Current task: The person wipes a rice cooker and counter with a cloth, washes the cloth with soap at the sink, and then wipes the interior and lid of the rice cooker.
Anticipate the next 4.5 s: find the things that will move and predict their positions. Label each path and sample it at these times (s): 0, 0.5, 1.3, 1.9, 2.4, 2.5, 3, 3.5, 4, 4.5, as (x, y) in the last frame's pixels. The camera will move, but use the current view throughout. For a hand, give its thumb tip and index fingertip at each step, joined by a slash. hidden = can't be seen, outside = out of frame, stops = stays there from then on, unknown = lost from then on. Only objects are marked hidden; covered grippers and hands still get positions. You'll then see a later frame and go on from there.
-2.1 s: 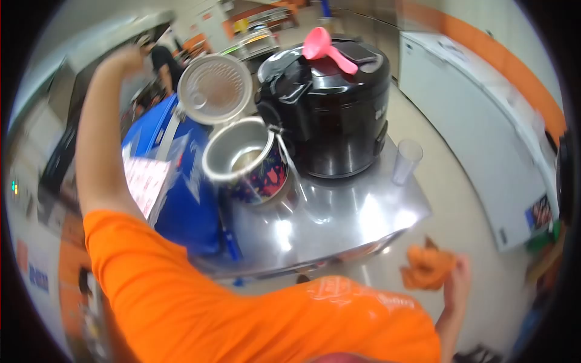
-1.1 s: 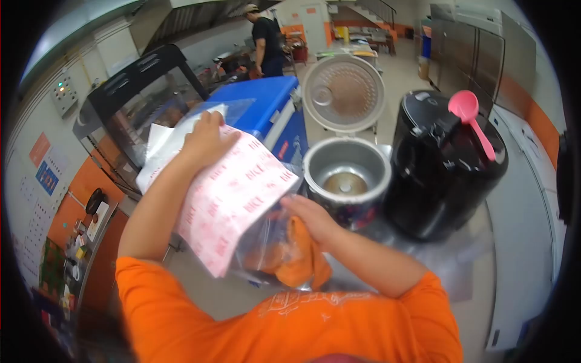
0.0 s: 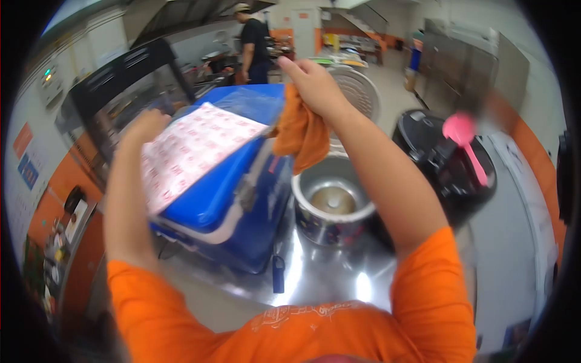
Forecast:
orange cloth: (300, 132) (477, 335) (517, 306) (527, 221) (498, 156) (494, 146) (464, 107) (438, 84) (425, 73) (411, 64)
pink-printed wrapping papers with clear plastic bag: (195, 152) (481, 284) hidden hidden hidden hidden hidden hidden hidden hidden
left hand: (166, 125)/(160, 125) (448, 360)/(468, 313) (514, 292)/(519, 287) (529, 223)/(532, 221) (493, 150)/(491, 144) (493, 143)/(489, 137) (462, 106)/(459, 98) (437, 81)/(436, 82) (424, 71)/(424, 70) (412, 62)/(412, 61)
right hand: (279, 60)/(287, 75) (502, 299)/(494, 305) (523, 314)/(525, 310) (524, 230)/(525, 224) (500, 152)/(499, 151) (496, 144)/(493, 144) (465, 108)/(463, 108) (441, 85)/(440, 84) (424, 73)/(422, 72) (413, 65)/(412, 65)

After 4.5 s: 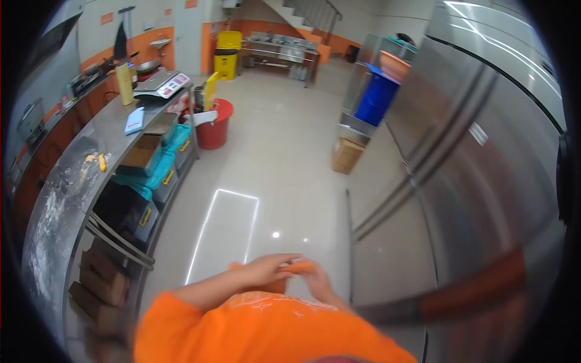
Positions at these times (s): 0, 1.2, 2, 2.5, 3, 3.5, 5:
orange cloth: (289, 272) (288, 62) (288, 48) (291, 43) (297, 35) (307, 42) (294, 44)
left hand: (294, 275)/(301, 254) (281, 56)/(286, 59) (284, 45)/(286, 46) (289, 40)/(288, 41) (295, 33)/(296, 34) (306, 40)/(307, 41) (292, 42)/(293, 43)
right hand: (301, 272)/(301, 263) (347, 144)/(350, 147) (311, 91)/(313, 93) (319, 78)/(320, 79) (302, 50)/(302, 51) (311, 42)/(314, 41) (301, 38)/(301, 39)

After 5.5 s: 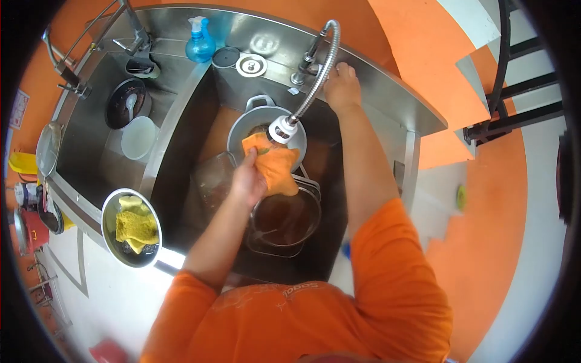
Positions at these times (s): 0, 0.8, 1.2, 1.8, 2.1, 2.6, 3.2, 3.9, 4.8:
orange cloth: (274, 165) (256, 184) (274, 238) outside outside outside hidden hidden hidden
left hand: (253, 148)/(270, 144) (235, 166)/(246, 163) (270, 198)/(275, 196) outside/(360, 356) outside outside unknown
right hand: (331, 74)/(333, 70) (293, 139)/(269, 144) (285, 217)/(288, 208) outside outside outside unknown

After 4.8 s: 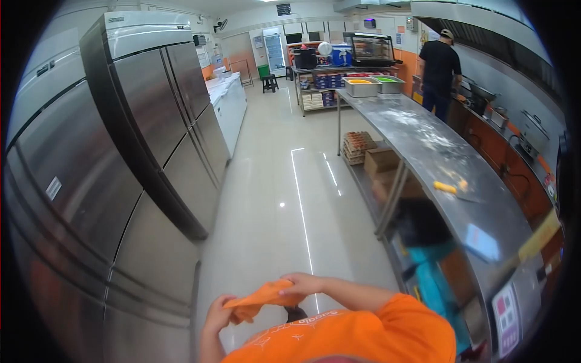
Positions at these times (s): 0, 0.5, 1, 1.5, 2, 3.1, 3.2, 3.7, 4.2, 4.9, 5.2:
orange cloth: (261, 299) (293, 158) (260, 114) (284, 92) (280, 66) (270, 66) (271, 65) (284, 62) (300, 55) (308, 49) (310, 45)
left hand: (236, 303)/(235, 297) (276, 156)/(282, 153) (238, 137)/(235, 133) (259, 94)/(259, 94) (244, 115)/(242, 118) (250, 93)/(249, 95) (250, 92)/(249, 94) (273, 63)/(273, 63) (285, 73)/(285, 74) (321, 51)/(322, 52) (323, 49)/(325, 50)
right hand: (280, 292)/(280, 291) (303, 146)/(300, 149) (263, 108)/(261, 113) (285, 90)/(286, 92) (283, 63)/(280, 63) (272, 64)/(271, 65) (274, 63)/(273, 64) (286, 59)/(286, 60) (302, 54)/(302, 54) (308, 49)/(309, 48) (311, 46)/(311, 45)

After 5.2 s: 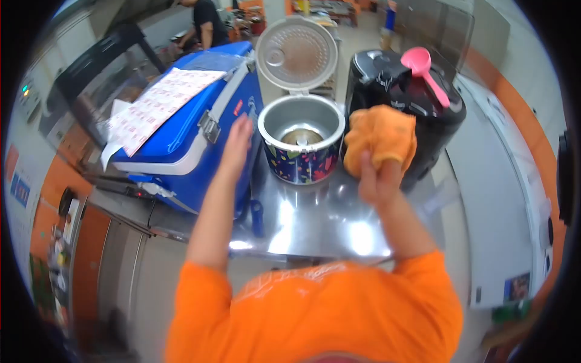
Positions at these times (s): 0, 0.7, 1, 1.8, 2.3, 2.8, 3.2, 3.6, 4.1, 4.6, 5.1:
orange cloth: (379, 139) (309, 61) (308, 72) (287, 47) (287, 54) (286, 54) (295, 64) (303, 68) (293, 56) (308, 58) (296, 45)
left hand: (247, 124)/(246, 117) (264, 62)/(269, 67) (257, 63)/(268, 67) (263, 69)/(268, 73) (261, 68)/(266, 73) (259, 66)/(264, 69) unknown
right hand: (362, 155)/(368, 132) (287, 68)/(283, 51) (292, 79)/(284, 69) (282, 46)/(280, 44) (282, 55)/(278, 50) (277, 60)/(270, 54) (279, 77)/(281, 55) (285, 82)/(286, 59) (274, 75)/(277, 51) (284, 75)/(291, 49) (271, 59)/(280, 33)

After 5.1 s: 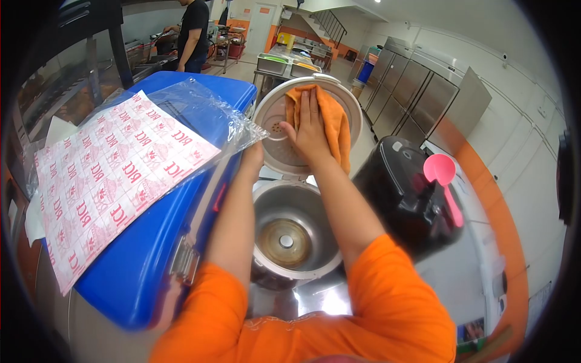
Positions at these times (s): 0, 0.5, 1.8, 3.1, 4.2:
orange cloth: (323, 118) (322, 135) (330, 123) (331, 116) (329, 127)
right hand: (281, 125)/(307, 92) (289, 147)/(304, 117) (309, 125)/(327, 101) (294, 122)/(318, 93) (322, 116)/(321, 105)

